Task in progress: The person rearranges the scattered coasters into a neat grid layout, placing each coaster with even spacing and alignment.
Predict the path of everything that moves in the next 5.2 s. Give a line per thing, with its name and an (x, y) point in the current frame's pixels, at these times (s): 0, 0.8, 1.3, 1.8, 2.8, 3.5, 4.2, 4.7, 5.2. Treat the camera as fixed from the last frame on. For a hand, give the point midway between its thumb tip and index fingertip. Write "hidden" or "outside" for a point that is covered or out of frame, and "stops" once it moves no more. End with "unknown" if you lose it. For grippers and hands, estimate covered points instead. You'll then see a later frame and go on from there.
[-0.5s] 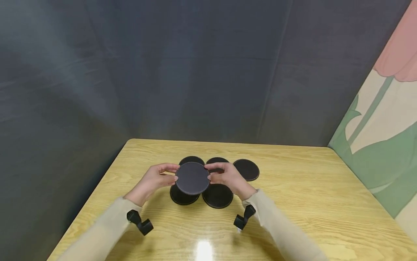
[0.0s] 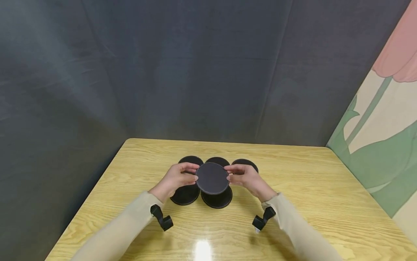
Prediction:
round black coaster: (212, 178) (231, 182) (238, 186) (245, 190) (250, 195) stops
left hand: (203, 173) (222, 178) (229, 182) (237, 187) (241, 192) stops
right hand: (231, 174) (250, 178) (256, 182) (263, 187) (266, 191) stops

